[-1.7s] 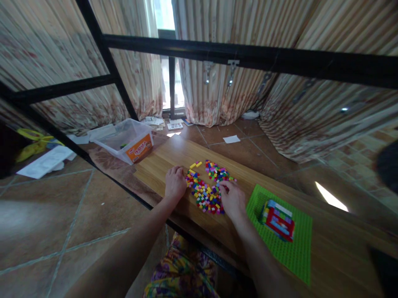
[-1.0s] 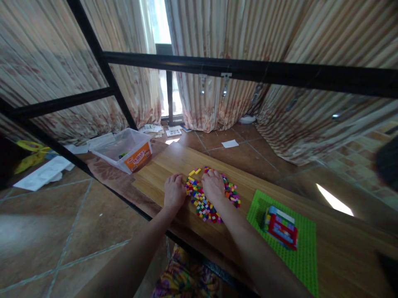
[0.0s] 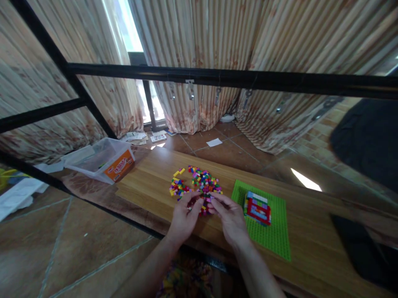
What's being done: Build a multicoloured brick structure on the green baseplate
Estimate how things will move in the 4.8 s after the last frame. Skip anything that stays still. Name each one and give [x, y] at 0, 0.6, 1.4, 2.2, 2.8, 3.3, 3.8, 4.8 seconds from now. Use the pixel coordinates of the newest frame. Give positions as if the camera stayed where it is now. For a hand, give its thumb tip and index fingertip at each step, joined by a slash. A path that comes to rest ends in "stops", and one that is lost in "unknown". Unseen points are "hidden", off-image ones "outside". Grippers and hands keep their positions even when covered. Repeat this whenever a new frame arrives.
small pink brick: [209, 200] [237, 214] [253, 209] [254, 206] [254, 207] [253, 208] [255, 208] hidden
left hand: [200, 201]/[201, 196] [225, 214]/[224, 218] [199, 189]/[200, 192] [196, 188]/[198, 191] [195, 188]/[196, 190] [194, 189]/[195, 190] stops
right hand: [212, 200]/[211, 195] [240, 217]/[236, 213] [257, 209]/[251, 210] [257, 208]/[251, 209] [257, 208]/[253, 208] [258, 210]/[253, 209] [257, 208]/[253, 210] [262, 213]/[257, 209]

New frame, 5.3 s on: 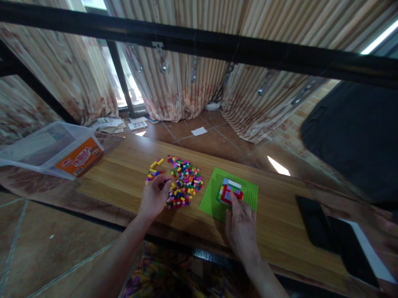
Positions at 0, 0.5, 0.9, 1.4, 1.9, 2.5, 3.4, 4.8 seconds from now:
small magenta brick: hidden hidden [181, 186] [191, 204] [192, 211] [176, 205] hidden hidden
left hand: [171, 182]/[172, 184] [171, 183]/[172, 184] [182, 186]/[182, 187] [192, 203]/[192, 206] [193, 212]/[195, 223] [177, 209]/[180, 213] [142, 188]/[143, 182] [169, 172]/[171, 173]
right hand: [231, 211]/[230, 192] [228, 206]/[226, 194] [228, 206]/[227, 194] [203, 216]/[200, 204] [197, 213]/[192, 211] [197, 190]/[196, 191] [195, 198]/[194, 196] [203, 206]/[199, 205]

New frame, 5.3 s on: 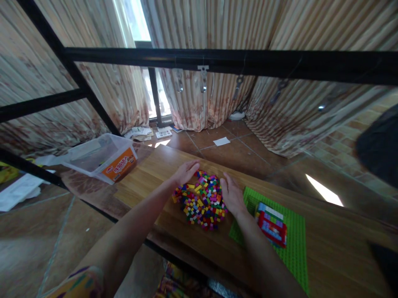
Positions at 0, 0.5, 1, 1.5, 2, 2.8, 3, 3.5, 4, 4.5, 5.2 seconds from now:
small red brick: hidden hidden hidden hidden [191, 177] [188, 177] [191, 178] [260, 233] [235, 265] [261, 269] [269, 228]
left hand: [198, 165]/[201, 162] [209, 174]/[213, 173] [200, 170]/[205, 168] [189, 170]/[196, 169] [193, 176]/[192, 178] [189, 177]/[188, 178] [199, 180]/[197, 181] [261, 238]/[259, 231] [231, 277]/[238, 266] [255, 275]/[260, 260] [257, 242]/[271, 227]
right hand: [222, 179]/[222, 173] [214, 182]/[207, 177] [217, 184]/[210, 182] [222, 184]/[214, 183] [223, 188]/[219, 184] [252, 256]/[243, 245] [261, 262]/[252, 249] [286, 265]/[276, 251] [245, 276]/[236, 263] [270, 279]/[261, 268] [276, 230]/[275, 230]

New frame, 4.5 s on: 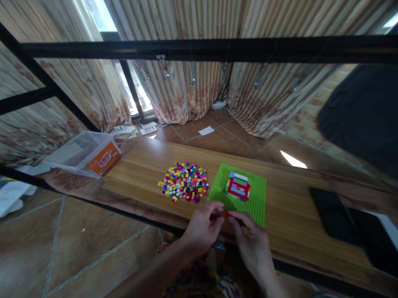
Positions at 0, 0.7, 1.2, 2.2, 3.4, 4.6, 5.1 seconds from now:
small red brick: [226, 214] [236, 188] [238, 188] [237, 188] [238, 191] [247, 187] [237, 185]
left hand: [222, 219]/[225, 209] [227, 200]/[236, 187] [226, 202]/[236, 188] [227, 204]/[236, 189] [241, 189]/[240, 193] [238, 196]/[239, 195] [226, 194]/[230, 186]
right hand: [232, 219]/[227, 215] [240, 188]/[240, 190] [243, 186]/[241, 189] [243, 188]/[241, 190] [241, 197]/[239, 191] [249, 190]/[244, 188] [239, 187]/[235, 187]

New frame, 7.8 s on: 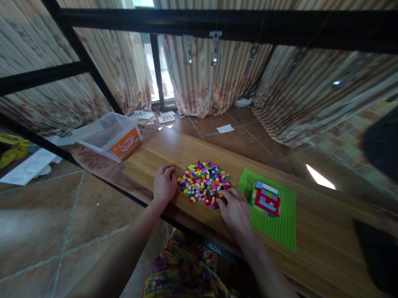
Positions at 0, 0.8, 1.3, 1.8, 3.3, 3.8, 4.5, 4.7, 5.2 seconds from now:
small red brick: [217, 196] [228, 208] [249, 232] [282, 211] [266, 201] [267, 202] hidden hidden hidden
small yellow brick: hidden [224, 208] [245, 231] [243, 232] [238, 233] [239, 234] [261, 232] [276, 228] [283, 216]
left hand: [174, 172]/[176, 170] [216, 208]/[215, 200] [247, 234]/[241, 242] [245, 233]/[240, 240] [240, 234]/[237, 241] [241, 236]/[238, 242] [269, 235]/[263, 241] [282, 230]/[274, 232] [269, 218]/[269, 225]
right hand: [219, 197]/[218, 196] [229, 209]/[226, 209] [254, 237]/[249, 235] [287, 213]/[279, 209] [272, 200]/[269, 204] [272, 215]/[265, 203] [265, 240]/[258, 224] [274, 234]/[271, 223] [285, 220]/[280, 212]

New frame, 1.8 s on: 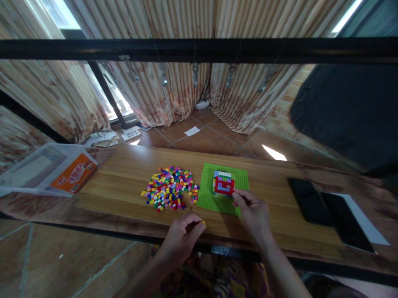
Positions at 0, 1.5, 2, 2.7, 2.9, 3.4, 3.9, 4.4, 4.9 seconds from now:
small red brick: [233, 192] [224, 188] [225, 188] hidden hidden hidden hidden hidden hidden
small yellow brick: [203, 223] [202, 226] [203, 226] [215, 216] [225, 209] [232, 196] [227, 186] [227, 185] [231, 186]
left hand: [204, 224]/[203, 232] [203, 226]/[203, 233] [204, 227]/[204, 234] [219, 217]/[218, 224] [227, 209]/[226, 213] [222, 202]/[225, 208] [215, 199]/[219, 185] [219, 201]/[223, 188] [218, 200]/[224, 187]
right hand: [233, 193]/[231, 192] [227, 186]/[226, 190] [230, 198]/[224, 190] [220, 222]/[214, 211] [225, 215]/[223, 206] [233, 199]/[231, 194] [227, 186]/[226, 185] [226, 187]/[225, 185] [234, 188]/[232, 188]

